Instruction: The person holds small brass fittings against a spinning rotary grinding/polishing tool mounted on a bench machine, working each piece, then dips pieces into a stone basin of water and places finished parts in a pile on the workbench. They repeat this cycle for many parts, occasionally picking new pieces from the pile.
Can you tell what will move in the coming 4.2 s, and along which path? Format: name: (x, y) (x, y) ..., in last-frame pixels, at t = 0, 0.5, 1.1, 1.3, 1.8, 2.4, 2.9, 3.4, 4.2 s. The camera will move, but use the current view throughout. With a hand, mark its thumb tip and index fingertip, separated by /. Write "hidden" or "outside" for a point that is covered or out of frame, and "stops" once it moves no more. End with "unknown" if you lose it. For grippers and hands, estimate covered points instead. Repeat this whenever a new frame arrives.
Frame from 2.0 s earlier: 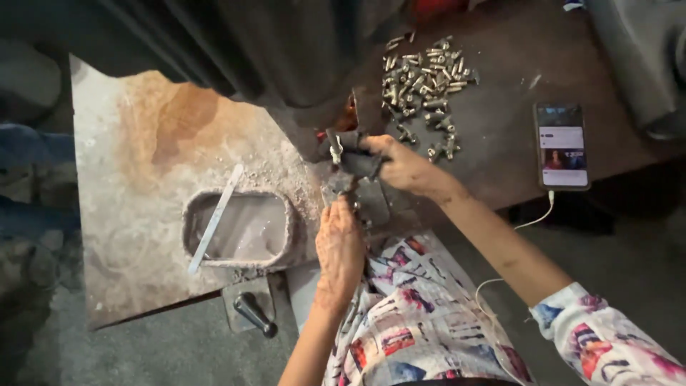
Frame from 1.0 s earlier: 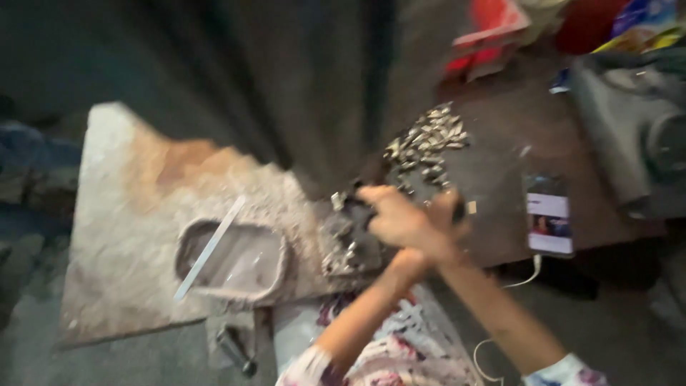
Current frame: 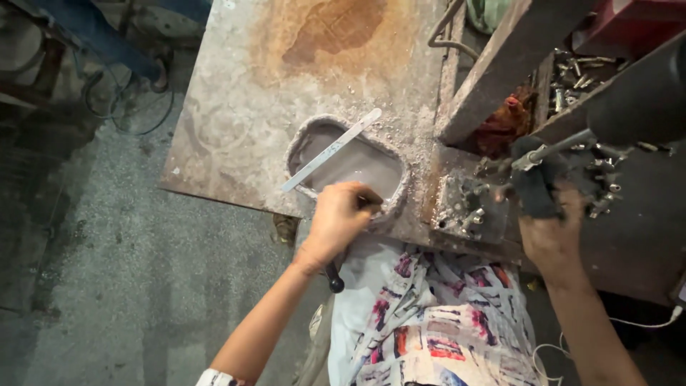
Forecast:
dark abrasive cloth pad: (535, 182) (512, 175) (497, 176) (501, 176) (513, 174) (509, 184) (505, 184) (502, 207) (584, 165)
small brass fitting: (528, 161) (505, 150) (494, 144) (493, 147) (507, 150) (492, 163) (494, 156) (489, 192) hidden
small brass fitting: (370, 205) (446, 229) (456, 204) (451, 206) (439, 209) (486, 197) (501, 145) hidden hidden
left hand: (372, 209)/(376, 202) (438, 238)/(437, 230) (463, 209)/(464, 198) (474, 197)/(481, 183) (442, 223)/(436, 197) (492, 188)/(502, 151) (500, 167)/(507, 126) (466, 190)/(481, 166) (489, 249)/(498, 236)
right hand: (528, 207)/(542, 188) (509, 205)/(522, 172) (496, 203)/(512, 172) (500, 203)/(516, 172) (510, 198)/(499, 164) (489, 191)/(489, 169) (502, 189)/(497, 167) (509, 234)/(507, 205) (584, 181)/(601, 160)

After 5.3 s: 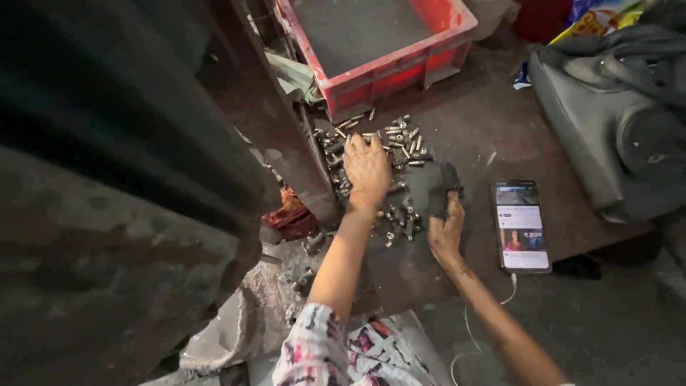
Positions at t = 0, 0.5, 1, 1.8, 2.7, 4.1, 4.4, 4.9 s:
dark abrasive cloth pad: (444, 189) (441, 185) (441, 186) (432, 160) (438, 174) (379, 117) (376, 109) (380, 111)
left hand: (378, 153)/(374, 136) (377, 157)/(371, 139) (384, 215)/(386, 183) (407, 140)/(410, 131) (370, 219)/(374, 191) (364, 129)/(349, 112) (364, 131)/(347, 112) (354, 132)/(351, 120)
right hand: (437, 202)/(440, 186) (435, 206)/(451, 185) (438, 207)/(449, 187) (441, 178)/(446, 155) (436, 196)/(441, 173) (390, 131)/(390, 108) stops

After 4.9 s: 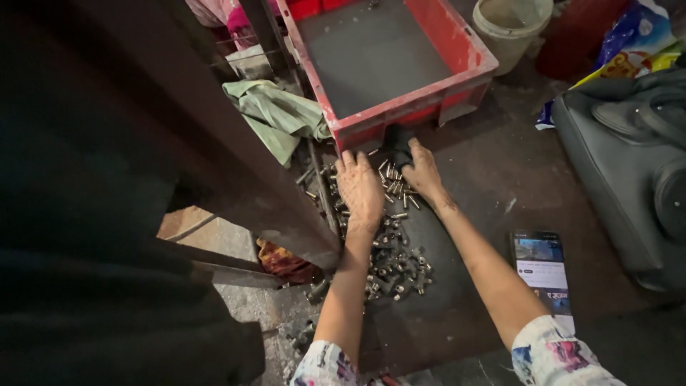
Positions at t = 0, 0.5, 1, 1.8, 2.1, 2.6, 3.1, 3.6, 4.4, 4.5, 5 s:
dark abrasive cloth pad: (398, 145) (404, 148) (402, 168) (455, 174) (463, 174) (514, 202) (499, 244) (496, 240) (501, 248) (494, 244) (475, 236)
handful of brass fittings: (397, 184) (397, 184) (389, 192) (441, 183) (451, 185) (500, 217) (480, 264) (491, 271) (494, 277) (489, 274) (462, 258)
left hand: (369, 172)/(367, 158) (368, 178)/(368, 165) (381, 210)/(379, 168) (421, 174)/(415, 167) (419, 187)/(405, 165) (450, 242)/(454, 213) (491, 247)/(482, 230) (406, 220)/(411, 206) (440, 228)/(451, 204) (433, 227)/(444, 193) (470, 231)/(470, 204)
right hand: (405, 165)/(407, 138) (413, 164)/(411, 139) (401, 180)/(410, 163) (457, 169)/(440, 159) (471, 167)/(464, 157) (526, 195)/(518, 184) (499, 228)/(484, 216) (510, 240)/(501, 228) (515, 248)/(508, 236) (512, 244)/(505, 234) (478, 226)/(466, 216)

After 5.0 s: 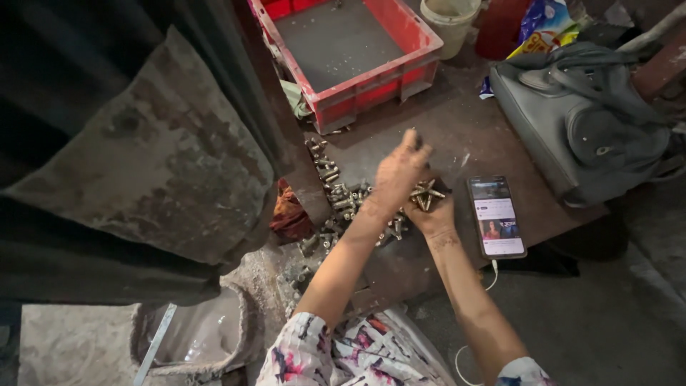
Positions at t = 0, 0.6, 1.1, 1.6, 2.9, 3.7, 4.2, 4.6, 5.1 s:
dark abrasive cloth pad: (434, 183) (461, 182) (459, 184) (445, 180) (385, 186) (323, 280) (324, 241) (309, 244) (304, 227)
handful of brass fittings: (424, 194) (453, 194) (452, 195) (437, 193) (350, 228) (350, 228) (350, 228) hidden hidden
small brass fitting: hidden hidden hidden hidden hidden (281, 288) (309, 221) (290, 236) (282, 233)
left hand: (428, 168)/(427, 146) (394, 184)/(399, 182) (405, 189)/(409, 189) (418, 184)/(422, 174) (396, 348)/(395, 321) (289, 310)/(273, 290) (313, 303)/(306, 282) (385, 229)/(388, 211) (320, 310)/(318, 292)
right hand: (436, 176)/(426, 167) (467, 181)/(459, 171) (465, 182)/(457, 174) (452, 180)/(445, 171) (393, 188)/(381, 178) (328, 294)/(312, 270) (338, 252)/(339, 232) (329, 260)/(322, 234) (306, 238)/(297, 224)

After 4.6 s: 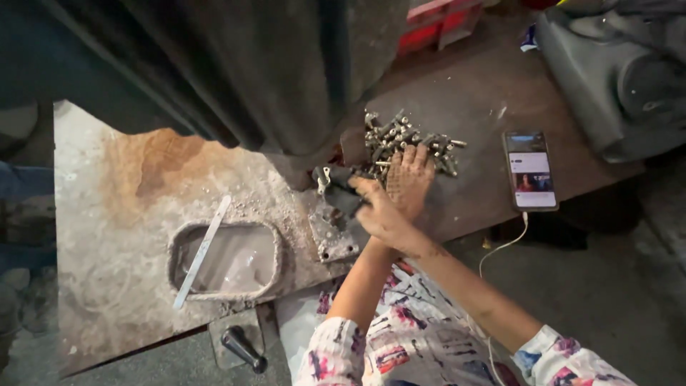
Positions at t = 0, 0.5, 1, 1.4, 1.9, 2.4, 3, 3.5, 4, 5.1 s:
dark abrasive cloth pad: (342, 190) (343, 167) (353, 179) (366, 185) (355, 193) (349, 195) (358, 182) (350, 181) (345, 188) (427, 108)
small brass fitting: (323, 180) (321, 172) (331, 171) (347, 169) (340, 182) (330, 181) (340, 164) (333, 167) (329, 174) hidden
small brass fitting: hidden hidden hidden hidden (254, 278) (336, 257) (344, 219) (330, 230) (314, 242) hidden
left hand: (420, 179)/(425, 160) (355, 250)/(353, 233) (399, 245)/(399, 229) (251, 292)/(254, 271) (259, 278)/(263, 270) (336, 272)/(328, 262) (349, 249)/(344, 218) (327, 225)/(322, 203) (318, 251)/(307, 234) (307, 232)/(298, 210)
right hand: (361, 207)/(355, 180) (345, 177)/(335, 164) (372, 195)/(363, 167) (366, 199)/(365, 175) (351, 213)/(338, 197) (350, 210)/(336, 192) (366, 198)/(364, 176) (361, 202)/(360, 178) (358, 208)/(343, 188) (437, 148)/(419, 119)

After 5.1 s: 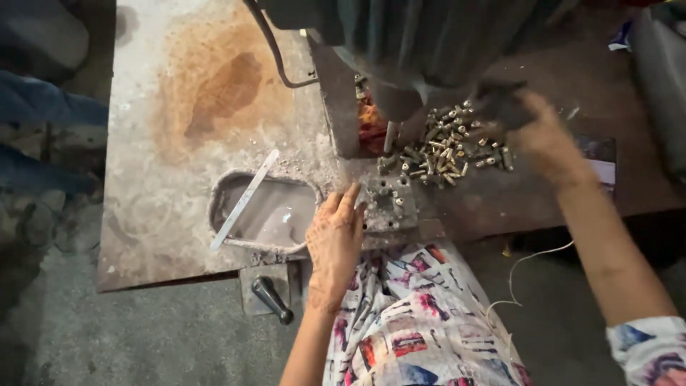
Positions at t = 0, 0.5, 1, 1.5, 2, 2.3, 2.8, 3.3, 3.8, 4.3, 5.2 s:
dark abrasive cloth pad: (502, 105) (407, 186) (403, 182) (393, 180) (398, 169) (381, 172) (410, 173) (414, 174) (422, 175) (412, 174) (410, 165)
small brass fitting: hidden (389, 173) (393, 157) (374, 166) (378, 159) (371, 151) (394, 152) (399, 157) (409, 158) (397, 156) (394, 150)
small brass fitting: hidden hidden hidden hidden hidden hidden hidden hidden (340, 237) (346, 228) (357, 212)
left hand: (360, 208)/(355, 184) (390, 195)/(381, 171) (385, 174)/(381, 149) (482, 189)/(492, 166) (397, 230)/(411, 217) (437, 208)/(447, 194) (383, 253)/(389, 243) (296, 253)/(302, 242) (332, 250)/(336, 243) (391, 239)/(384, 232) (362, 223)/(356, 210)
right hand: (503, 148)/(489, 116) (414, 203)/(400, 186) (411, 200)/(416, 178) (413, 197)/(404, 167) (415, 186)/(405, 157) (395, 196)/(407, 168) (417, 191)/(414, 167) (405, 184)/(398, 172) (419, 201)/(420, 184) (411, 191)/(411, 171) (413, 189)/(403, 161)

